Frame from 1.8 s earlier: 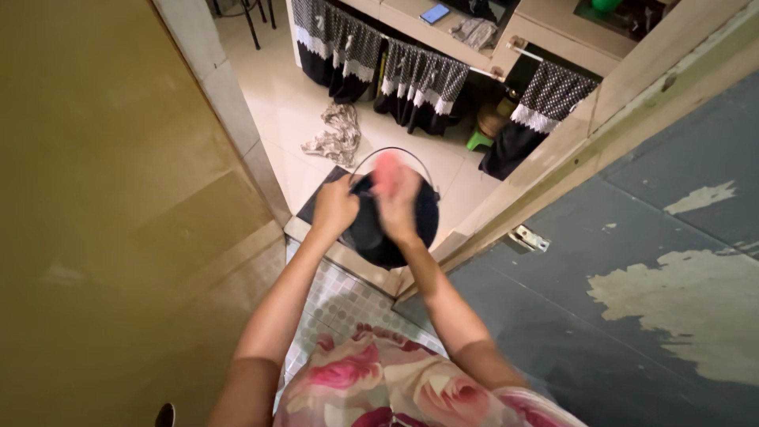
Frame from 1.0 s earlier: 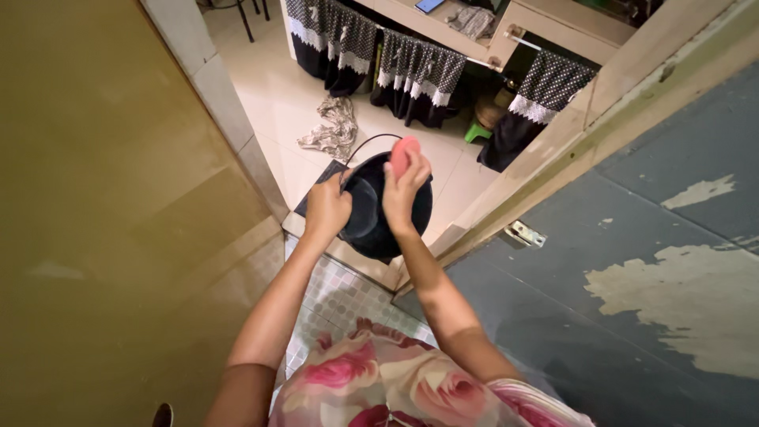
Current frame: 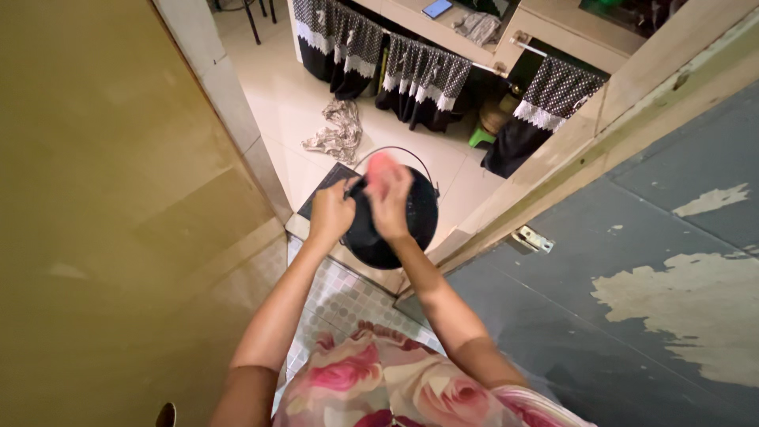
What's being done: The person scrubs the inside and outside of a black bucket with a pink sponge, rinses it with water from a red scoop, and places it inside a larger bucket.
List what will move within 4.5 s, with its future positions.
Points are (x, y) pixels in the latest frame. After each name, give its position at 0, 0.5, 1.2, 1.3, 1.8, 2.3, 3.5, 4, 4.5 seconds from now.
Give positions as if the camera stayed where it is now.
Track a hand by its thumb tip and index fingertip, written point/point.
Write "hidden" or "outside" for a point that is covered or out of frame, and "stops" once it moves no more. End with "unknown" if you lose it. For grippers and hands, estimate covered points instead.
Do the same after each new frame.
small black bucket with wire handle: (389, 218) (380, 210) (360, 194) (361, 188) (377, 204) (365, 195) (375, 198) (380, 208) (386, 214)
pink oval scrubbing sponge: (381, 173) (406, 161) (407, 168) (391, 189) (356, 223) (341, 233) (352, 232) (392, 209) (361, 254)
left hand: (347, 197)/(354, 176) (342, 194)/(350, 172) (322, 179)/(328, 156) (324, 176)/(329, 154) (337, 194)/(343, 173) (324, 194)/(328, 171) (333, 196)/(333, 173) (342, 202)/(347, 183) (346, 206)/(351, 188)
right hand: (375, 177)/(395, 158) (381, 173)/(404, 156) (390, 179)/(398, 159) (375, 197)/(378, 181) (353, 222)/(358, 218) (349, 231)/(342, 214) (353, 230)/(350, 215) (373, 234)/(373, 213) (374, 259)/(368, 245)

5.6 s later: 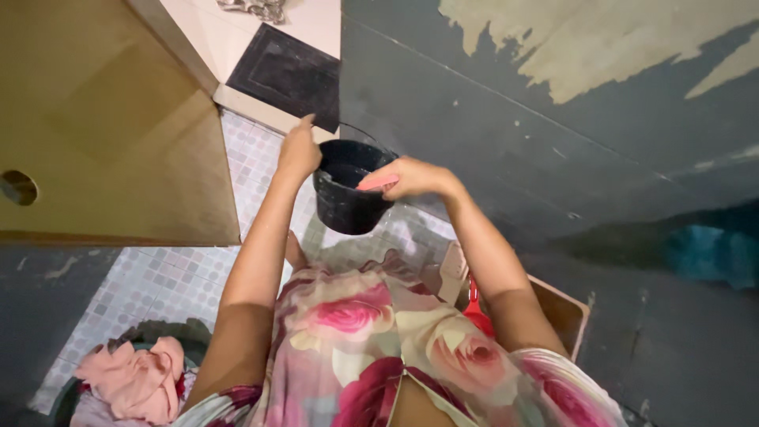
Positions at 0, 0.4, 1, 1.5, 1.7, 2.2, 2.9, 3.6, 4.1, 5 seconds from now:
small black bucket with wire handle: (353, 187) (386, 201) (414, 177) (415, 163) (415, 164) (403, 146) (400, 152) (402, 177) (411, 163) (402, 150)
pink oval scrubbing sponge: (377, 183) (425, 145) (456, 142) (406, 153) (456, 132) (415, 160) (424, 154) (431, 139) (452, 126) (408, 164)
left hand: (310, 138)/(313, 112) (392, 189)/(385, 188) (403, 181)/(404, 182) (404, 174)/(401, 176) (403, 175)/(406, 173) (392, 162)/(394, 166) (386, 154)/(392, 163) (400, 195)/(387, 200) (404, 216)/(401, 210) (385, 150)/(382, 165)
right hand: (386, 199)/(361, 189) (406, 168)/(411, 139) (437, 148)/(439, 140) (412, 151)/(431, 132) (441, 143)/(450, 129) (416, 164)/(427, 142) (409, 165)/(426, 149) (429, 141)/(431, 127) (447, 132)/(445, 123) (408, 169)/(427, 145)

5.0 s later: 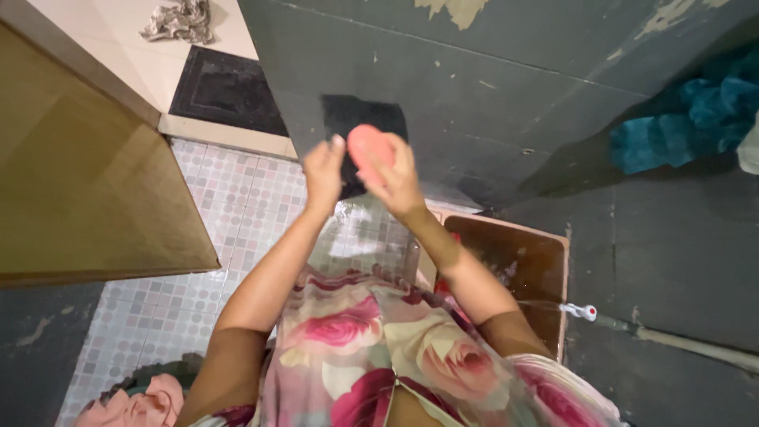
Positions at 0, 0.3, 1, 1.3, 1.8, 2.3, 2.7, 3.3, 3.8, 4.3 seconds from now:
small black bucket with wire handle: (359, 136) (364, 133) (350, 140) (346, 130) (364, 121) (357, 104) (353, 103) (354, 109) (364, 94) (348, 103)
pink oval scrubbing sponge: (370, 151) (352, 156) (383, 119) (377, 129) (351, 166) (411, 120) (387, 142) (362, 163) (416, 143) (406, 103)
left hand: (342, 141)/(343, 156) (323, 131)/(343, 128) (335, 139)/(347, 130) (315, 127)/(341, 123) (310, 127)/(340, 121) (300, 131)/(326, 117) (296, 130)/(321, 117) (308, 122)/(341, 119) (303, 122)/(328, 114) (328, 127)/(328, 124)
right hand: (371, 155)/(384, 126) (360, 164)/(362, 138) (367, 142)/(379, 116) (363, 153)/(369, 126) (362, 166)/(367, 140) (389, 149)/(411, 123) (385, 159)/(397, 133) (362, 189)/(355, 171) (406, 158)/(430, 134) (410, 115)/(418, 91)

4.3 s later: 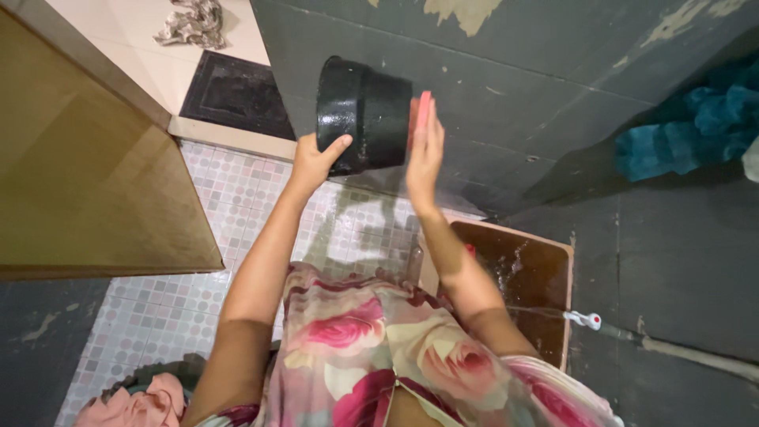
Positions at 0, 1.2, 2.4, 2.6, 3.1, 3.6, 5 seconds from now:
small black bucket with wire handle: (364, 116) (361, 160) (403, 262) (408, 260) (408, 252) (395, 257) (404, 228)
pink oval scrubbing sponge: (421, 119) (391, 138) (413, 257) (414, 253) (418, 248) (406, 246) (387, 230)
red plastic water scoop: hidden hidden (481, 317) (481, 317) (480, 313) (476, 271) (456, 201)
left hand: (344, 139)/(344, 136) (384, 200)/(359, 202) (416, 251)/(407, 258) (419, 251)/(408, 259) (423, 247)/(410, 250) (406, 236)/(399, 250) (376, 214)/(381, 224)
right hand: (424, 130)/(433, 107) (397, 146)/(400, 127) (463, 301)/(462, 290) (470, 297)/(469, 289) (498, 312)/(502, 304) (481, 295)/(495, 296) (445, 231)/(442, 226)

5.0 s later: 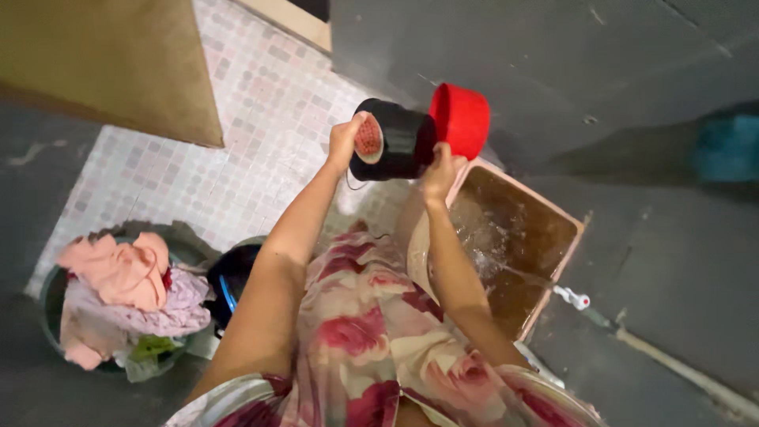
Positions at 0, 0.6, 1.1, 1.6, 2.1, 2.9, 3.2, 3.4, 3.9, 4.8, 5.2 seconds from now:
small black bucket with wire handle: (391, 140) (342, 126) (350, 136) (359, 133) (351, 143) (342, 154) (354, 148) (365, 149) (398, 195) (377, 188) (373, 214)
pink oval scrubbing sponge: (369, 138) (363, 151) (367, 185) (359, 180) (275, 193) (237, 219) hidden hidden hidden hidden hidden
red plastic water scoop: (459, 122) (416, 123) (401, 142) (400, 151) (374, 178) (369, 181) (387, 177) (404, 182) (459, 264) (446, 210) (492, 223)
left hand: (361, 114)/(366, 128) (371, 150)/(350, 154) (368, 191)/(353, 189) (365, 187)/(354, 184) (262, 177)/(254, 191) (281, 187)/(256, 174) (349, 195)/(349, 196) (366, 194)/(369, 191) (373, 167)/(389, 178) (386, 225)/(386, 222) (381, 231)/(382, 223)
right hand: (439, 155)/(438, 148) (413, 133)/(415, 133) (386, 140)/(386, 152) (387, 144)/(387, 149) (379, 157)/(383, 174) (369, 170)/(368, 180) (381, 175)/(374, 179) (397, 207)/(417, 184) (445, 276)/(481, 277) (428, 237)/(461, 221) (456, 239)/(491, 231)

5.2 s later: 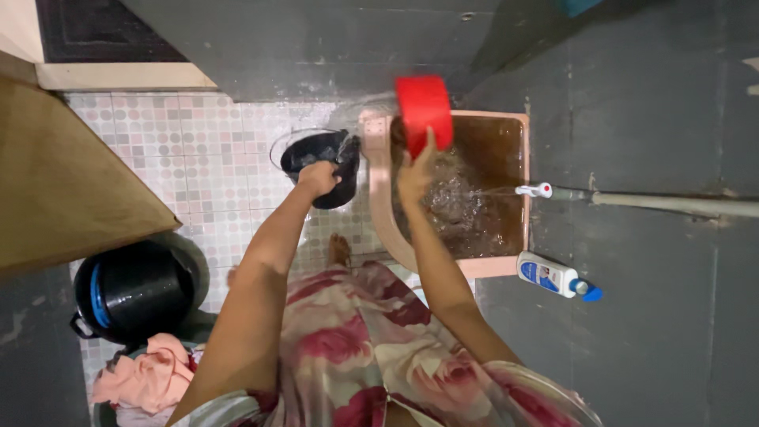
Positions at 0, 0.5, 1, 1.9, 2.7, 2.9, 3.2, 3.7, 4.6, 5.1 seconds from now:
small black bucket with wire handle: (323, 168) (337, 157) (295, 117) (266, 144) (309, 158) (311, 150) (309, 141) (299, 144) (286, 149) (309, 152)
red plastic water scoop: (423, 114) (422, 171) (380, 119) (311, 111) (373, 106) (410, 138) (439, 187) (402, 144) (365, 121) (393, 136)
left hand: (338, 181)/(336, 173) (294, 146)/(310, 148) (249, 122)/(275, 118) (287, 159)/(290, 156) (289, 133)/(291, 135) (268, 128)/(277, 136) (254, 135)/(272, 131) (260, 153)/(277, 142) (305, 150)/(300, 144) (319, 159)/(315, 158)
right hand: (407, 153)/(435, 127) (428, 186)/(449, 178) (392, 158)/(419, 136) (327, 148)/(346, 111) (363, 147)/(389, 130) (395, 162)/(422, 150) (412, 200)/(439, 188) (415, 175)/(437, 163) (380, 159)/(404, 134) (379, 168)/(403, 147)

